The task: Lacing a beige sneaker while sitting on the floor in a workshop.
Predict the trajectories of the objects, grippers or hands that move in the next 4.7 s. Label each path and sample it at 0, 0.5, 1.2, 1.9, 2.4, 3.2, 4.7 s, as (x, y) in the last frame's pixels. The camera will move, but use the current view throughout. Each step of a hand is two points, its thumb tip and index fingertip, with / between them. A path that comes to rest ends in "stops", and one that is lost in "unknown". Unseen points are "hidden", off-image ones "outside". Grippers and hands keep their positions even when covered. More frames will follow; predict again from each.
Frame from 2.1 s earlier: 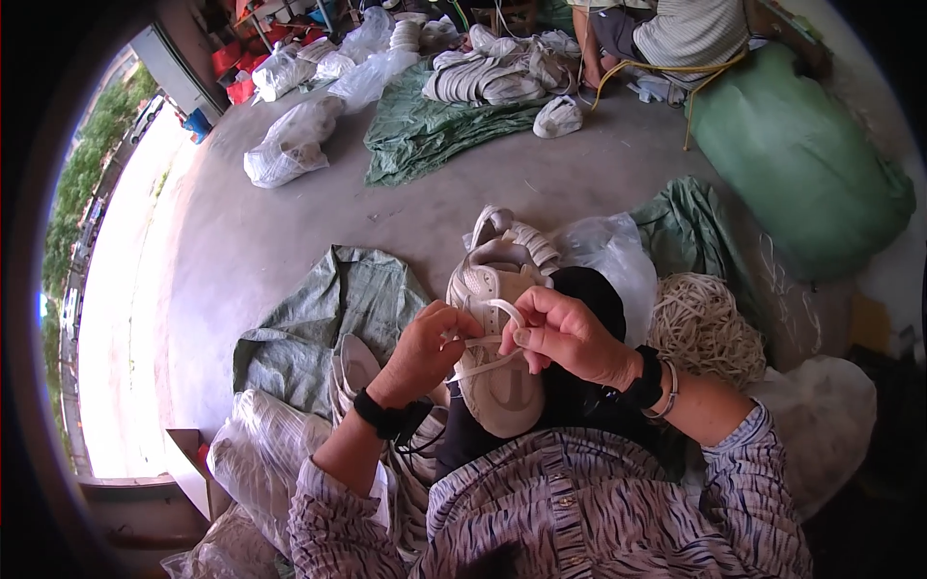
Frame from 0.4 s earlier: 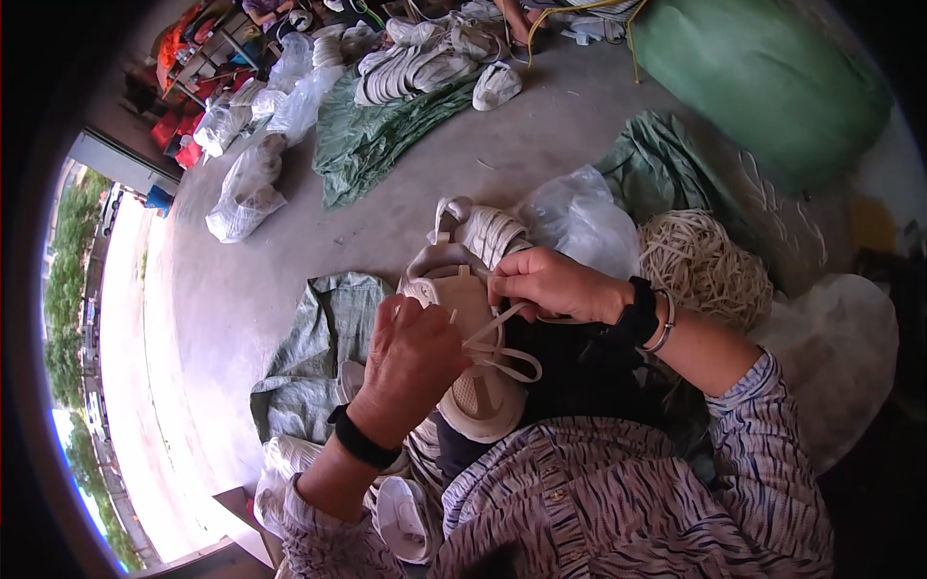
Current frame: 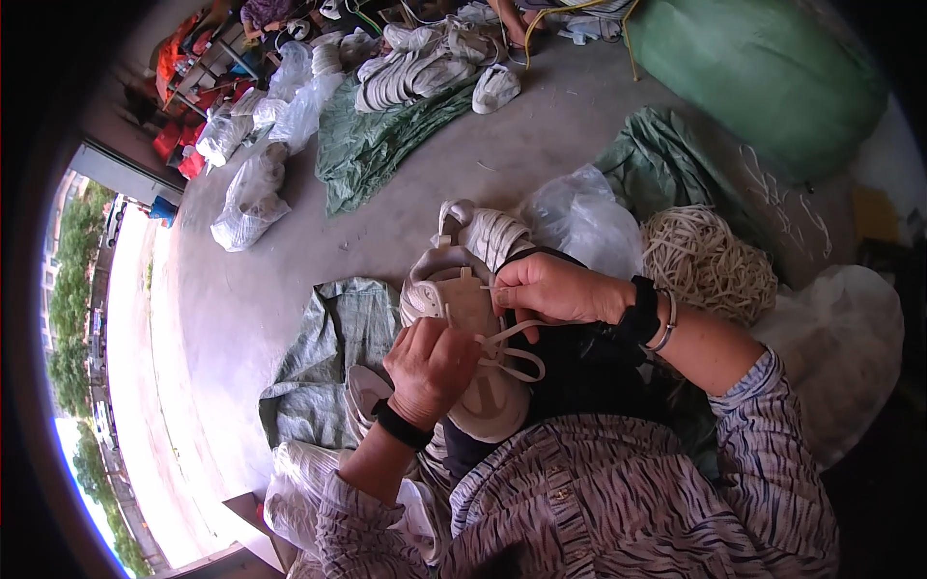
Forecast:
off-white shoelace: (495, 345) (484, 341) (472, 346) (451, 345) (466, 356) (476, 356) hidden
left hand: (467, 344)/(463, 343) (445, 368)/(433, 338) (396, 342)/(386, 340) (298, 338)/(293, 340) (333, 386)/(328, 387) (439, 360)/(443, 365) (476, 321)/(479, 298)
right hand: (496, 300)/(499, 314) (572, 240)/(565, 242) (528, 336)/(535, 324) (501, 328)/(494, 329) (576, 342)/(576, 347) (516, 335)/(524, 330) (516, 334)/(485, 317)

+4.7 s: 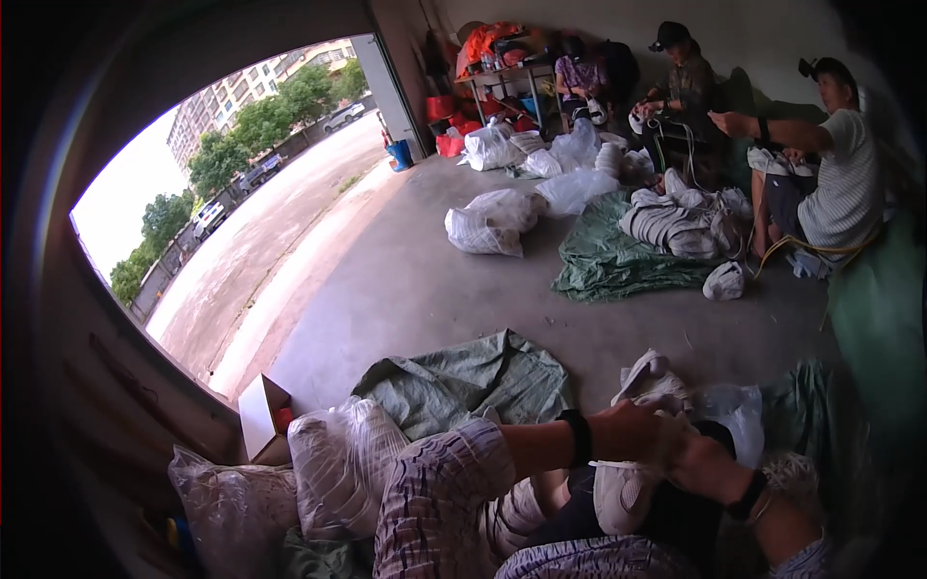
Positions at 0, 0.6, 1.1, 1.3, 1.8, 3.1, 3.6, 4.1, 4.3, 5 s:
beige sneaker: (633, 466) (636, 468) (641, 458) stops
left hand: (653, 444)/(664, 431) (665, 426)/(663, 422) (648, 393)/(662, 398) (641, 391)/(655, 393) (648, 401)/(658, 400) (618, 463)/(639, 458) (610, 450)/(624, 445) (614, 456)/(625, 452) (623, 441)/(620, 443) (623, 458)/(644, 453)
right hand: (666, 470)/(658, 446) (662, 442)/(654, 418) (674, 433)/(680, 446) (662, 423)/(671, 440) (657, 452)/(658, 451) (686, 460)/(687, 443) (684, 445)/(685, 441) stops

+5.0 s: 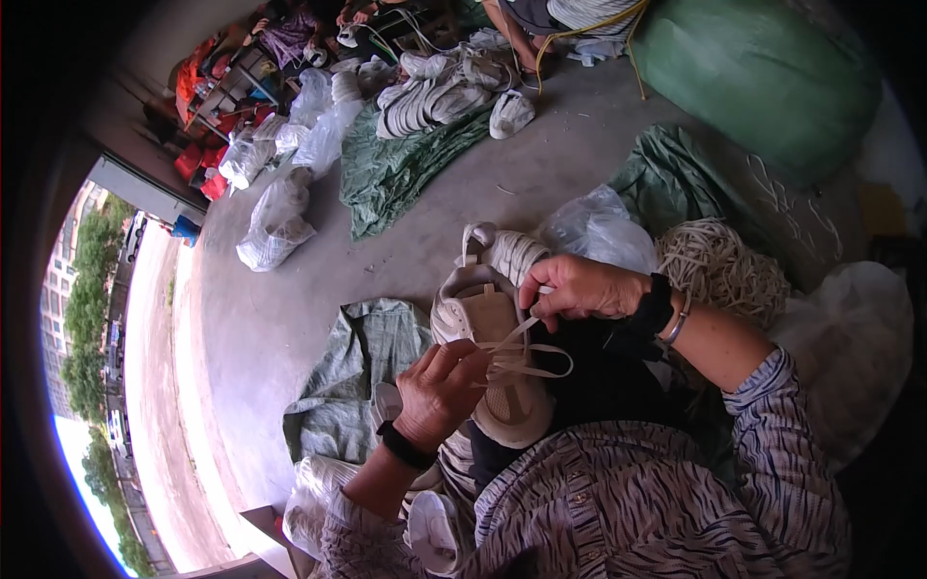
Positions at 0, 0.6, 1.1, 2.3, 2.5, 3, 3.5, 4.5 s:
left hand: (474, 375)/(485, 358) (476, 358)/(476, 345) (470, 368)/(457, 364) (475, 368)/(478, 354) (474, 365)/(482, 355) (480, 366)/(481, 358) (489, 358)/(479, 344) (444, 356)/(447, 348)
right hand: (533, 312)/(526, 309) (590, 254)/(585, 253) (551, 384)/(552, 369) (544, 325)/(528, 305) (527, 320)/(524, 310) (538, 322)/(537, 316) (639, 270)/(631, 269) (539, 336)/(553, 338)

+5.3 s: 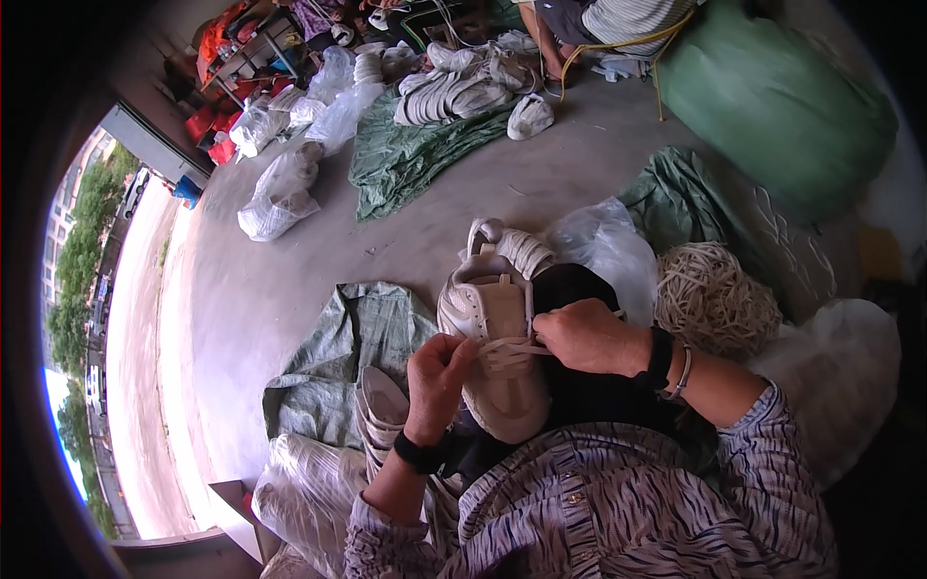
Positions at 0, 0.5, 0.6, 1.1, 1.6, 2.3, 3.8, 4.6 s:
off-white shoelace: (504, 352) (508, 347) (508, 350) (515, 353) (516, 348) (517, 345) (527, 343) (504, 350)
left hand: (470, 341)/(470, 351) (479, 331)/(480, 321) (496, 322)/(500, 305) (498, 322)/(511, 299) (509, 312)/(510, 302) (478, 332)/(488, 319) (508, 331)/(513, 323) (474, 326)/(477, 326)
right hand: (544, 339)/(554, 338) (541, 320)/(534, 314) (544, 328)/(536, 322) (525, 336)/(513, 312) (537, 323)/(518, 300) (540, 300)/(530, 298) (525, 303)/(524, 298) (531, 321)/(533, 313)

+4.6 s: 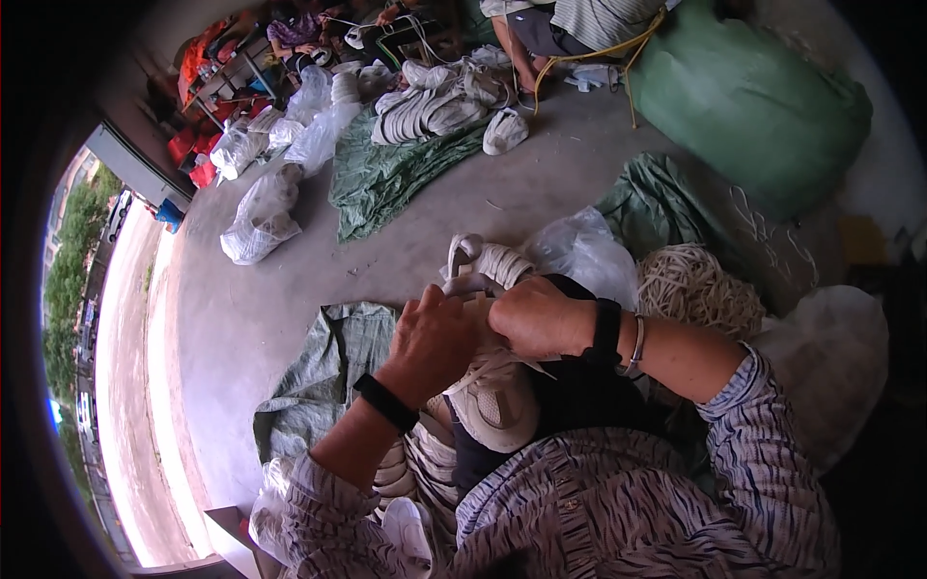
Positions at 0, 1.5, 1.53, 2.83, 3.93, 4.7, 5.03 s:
off-white shoelace: (490, 363) (488, 356) (487, 355) (500, 346) (483, 344) (482, 350) (485, 358)
left hand: (459, 341)/(462, 342) (389, 309)/(423, 306) (372, 308)/(404, 301) (470, 347)/(458, 337) (381, 342)/(373, 342) (385, 344)/(376, 350) (416, 365)/(406, 370)
right hand: (515, 334)/(516, 326) (529, 337)/(525, 336) (532, 334)/(528, 339) (616, 267)/(614, 266) (535, 353)/(528, 337) (521, 324)/(521, 323) (516, 353)/(511, 342)

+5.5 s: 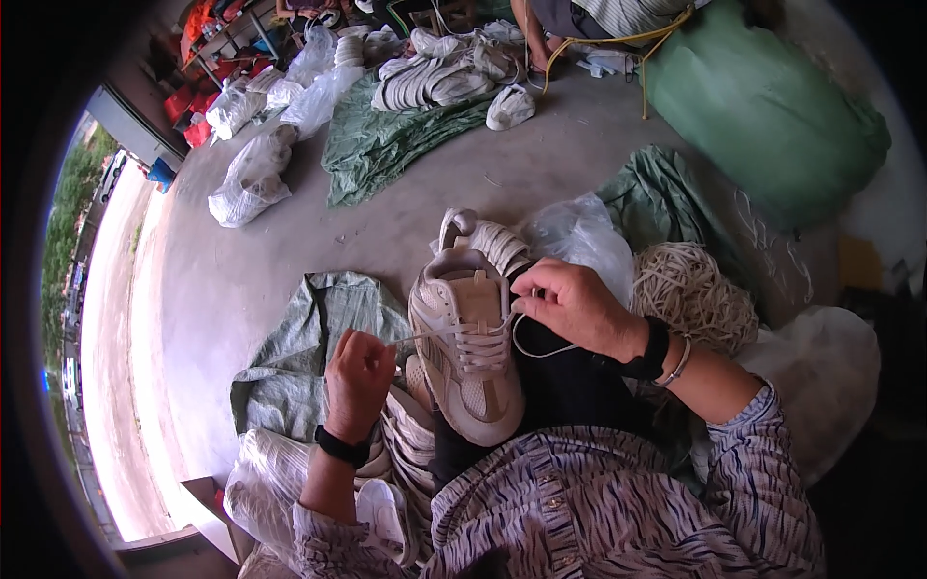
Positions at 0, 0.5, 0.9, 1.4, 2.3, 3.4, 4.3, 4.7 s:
off-white shoelace: (478, 340) (483, 338) (480, 337) (474, 341) (480, 341) (494, 335) (598, 268) (505, 316)
left hand: (385, 348)/(376, 352) (383, 347)/(388, 343) (419, 335)/(422, 323) (427, 337)/(426, 338) (444, 318)/(442, 312) (490, 323)/(498, 306) (496, 334)/(494, 321) (424, 332)/(437, 317)
right hand: (522, 305)/(517, 293) (629, 277)/(623, 270) (524, 289)/(513, 278) (513, 322)/(519, 318) (514, 317)/(511, 309) (523, 319)/(517, 309) (896, 148)/(892, 154) (742, 173)/(721, 137)

